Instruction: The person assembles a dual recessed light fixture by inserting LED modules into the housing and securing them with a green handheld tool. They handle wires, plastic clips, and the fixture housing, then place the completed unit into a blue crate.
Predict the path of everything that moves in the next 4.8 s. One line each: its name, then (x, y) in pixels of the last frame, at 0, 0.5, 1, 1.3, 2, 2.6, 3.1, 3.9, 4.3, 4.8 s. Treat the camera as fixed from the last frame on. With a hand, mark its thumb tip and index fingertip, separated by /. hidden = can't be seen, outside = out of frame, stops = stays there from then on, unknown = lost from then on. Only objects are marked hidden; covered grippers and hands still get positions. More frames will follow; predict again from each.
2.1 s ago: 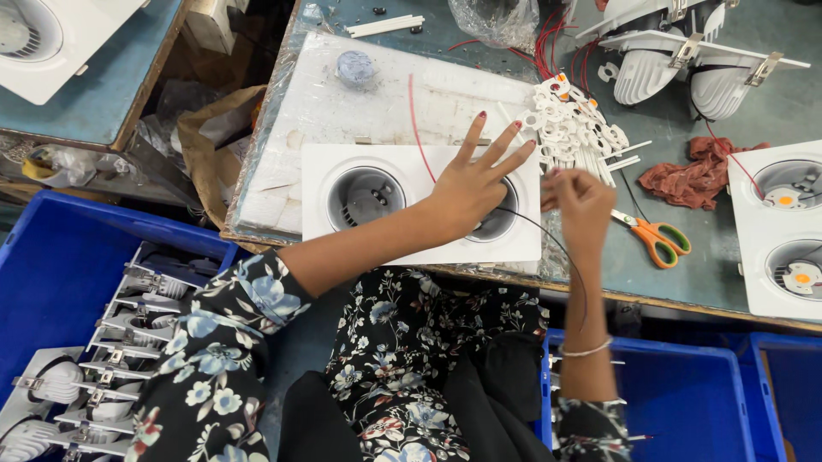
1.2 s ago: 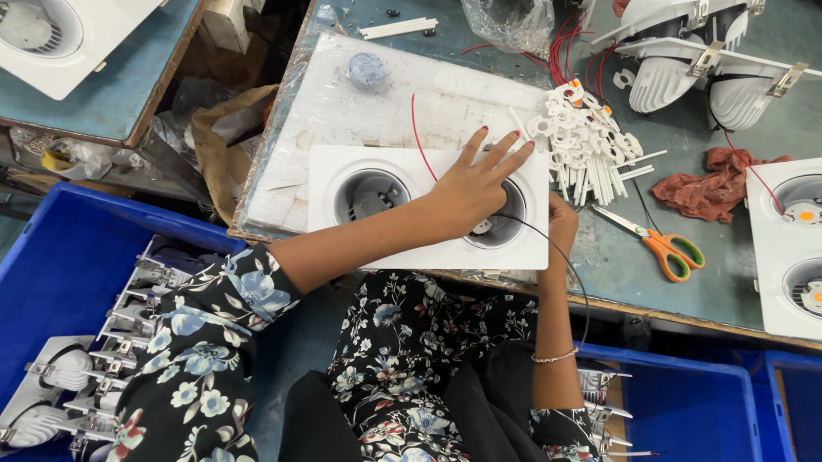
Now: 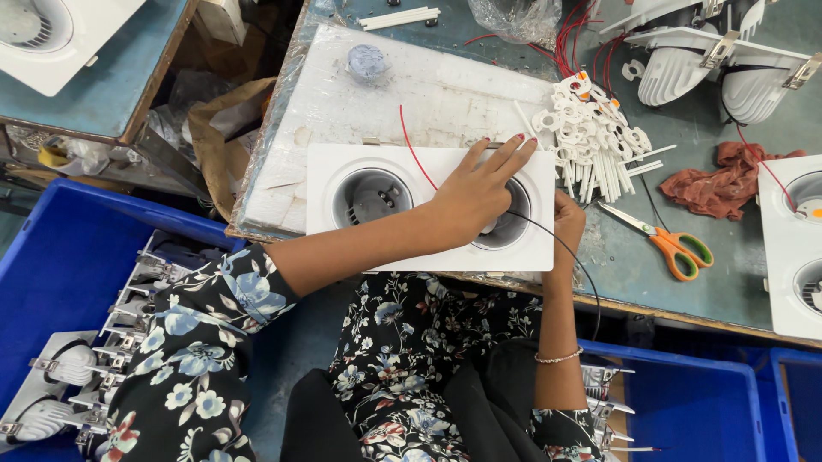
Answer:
right hand: (531, 199)/(531, 190) (530, 197)/(531, 188) (528, 198)/(532, 189) (527, 198)/(530, 189) (504, 112)/(501, 103) (448, 91)/(446, 79) (488, 165)/(476, 139) (490, 96)/(481, 88) (488, 109)/(486, 101) (493, 43)/(488, 34)

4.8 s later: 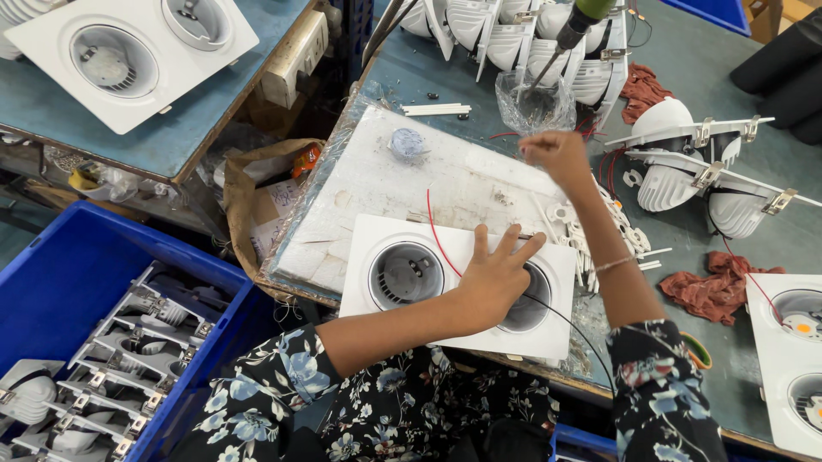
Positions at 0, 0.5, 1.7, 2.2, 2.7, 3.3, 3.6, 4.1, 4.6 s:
green electric screwdriver: (588, 10) (588, 10) (588, 10) outside (688, 122) (707, 282) (698, 282) (690, 291) (717, 270)
right hand: (518, 145)/(514, 137) (522, 89)/(527, 94) (515, 98)/(528, 102) outside (796, 68)/(740, 71) outside/(680, 280) (789, 343)/(664, 277) (747, 351)/(642, 273) (807, 317)/(675, 260)

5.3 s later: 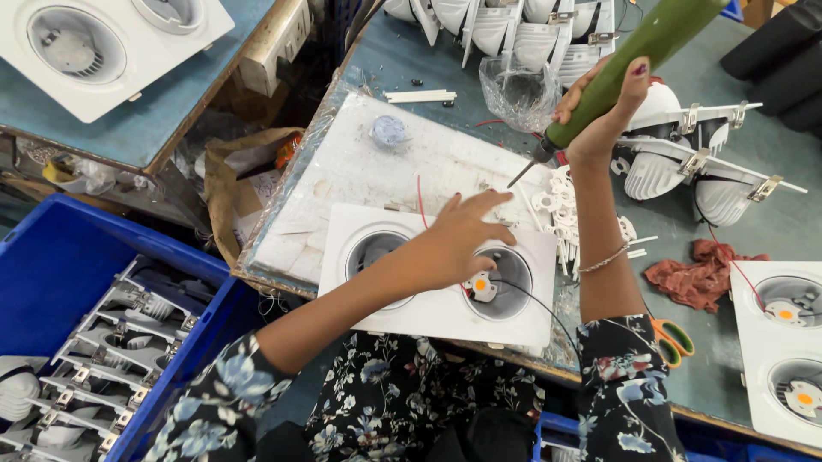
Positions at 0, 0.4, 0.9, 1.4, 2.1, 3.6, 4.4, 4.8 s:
green electric screwdriver: (623, 74) (611, 79) (661, 72) (714, 128) (702, 178) (698, 233) (695, 221) (691, 220)
left hand: (491, 271)/(506, 250) (453, 244)/(461, 222) (467, 247)/(474, 227) (507, 302)/(508, 276) (500, 304)/(496, 290) (465, 297)/(456, 292) (463, 286)/(442, 286) (465, 291)/(442, 279)
right hand: (649, 73)/(595, 77) (624, 89)/(574, 93) (749, 60)/(650, 64) outside/(707, 138) outside/(708, 175) (770, 298)/(641, 233) (752, 279)/(628, 229) (746, 272)/(627, 226)

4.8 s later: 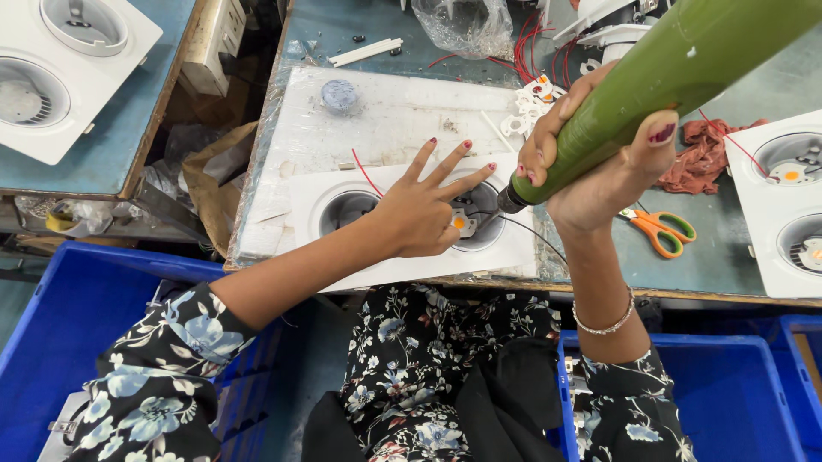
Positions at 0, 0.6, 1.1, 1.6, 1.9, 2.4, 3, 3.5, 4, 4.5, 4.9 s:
green electric screwdriver: (642, 92) (652, 85) (658, 95) (663, 98) (657, 97) (656, 94) (664, 94) (663, 99) (640, 120) stops
left hand: (451, 231)/(428, 226) (455, 233)/(446, 230) (463, 235)/(442, 235) (455, 226)/(442, 230) (454, 228)/(441, 230) (463, 233)/(457, 227) (457, 224)/(453, 220) (455, 220)/(424, 222) (451, 215)/(423, 220) stops
right hand: (683, 124)/(573, 116) (688, 121)/(575, 113) (692, 130)/(579, 120) (705, 135)/(588, 123) (694, 130)/(581, 122) (690, 128)/(580, 120) (697, 129)/(585, 121) (690, 143)/(578, 127) (643, 177)/(549, 144) stops

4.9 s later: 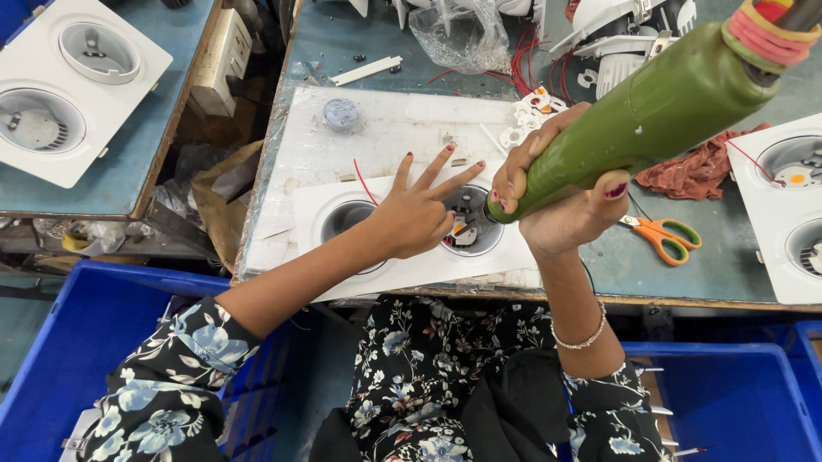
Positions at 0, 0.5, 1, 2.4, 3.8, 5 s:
green electric screwdriver: (629, 131) (617, 122) (617, 120) (547, 113) (578, 61) (719, 54)
left hand: (452, 222)/(425, 232) (452, 223)/(427, 232) (454, 222)/(431, 231) (453, 201)/(459, 209) (448, 209)/(458, 199) (445, 139)/(448, 134)
right hand: (637, 185)/(546, 153) (621, 174)/(537, 147) (620, 170)/(538, 143) (539, 169)/(491, 139) (607, 87)/(523, 87) outside/(627, 116)

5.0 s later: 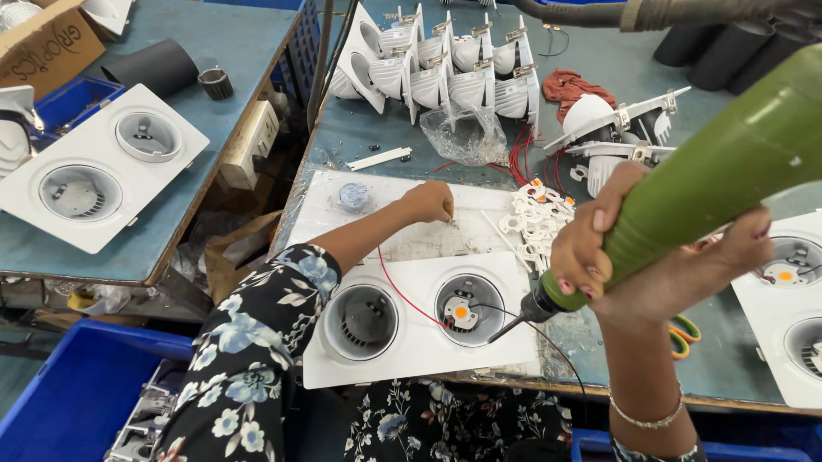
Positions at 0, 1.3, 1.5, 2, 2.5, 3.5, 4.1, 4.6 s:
green electric screwdriver: (687, 190) (658, 203) (651, 200) (652, 207) (650, 217) (599, 213) (567, 214) (560, 238)
left hand: (449, 222)/(452, 217) (437, 234)/(429, 222) (438, 236)/(434, 220) (462, 220)/(449, 214) (462, 345)/(461, 313) (451, 306)/(476, 265) (448, 310)/(465, 276) (439, 283)/(444, 255)
right hand: (789, 226)/(613, 233) (780, 233)/(606, 250) (785, 233)/(609, 248) (765, 236)/(609, 232) (800, 233)/(625, 210) (633, 256)/(543, 227) (574, 262)/(513, 234) (552, 287)/(502, 249)

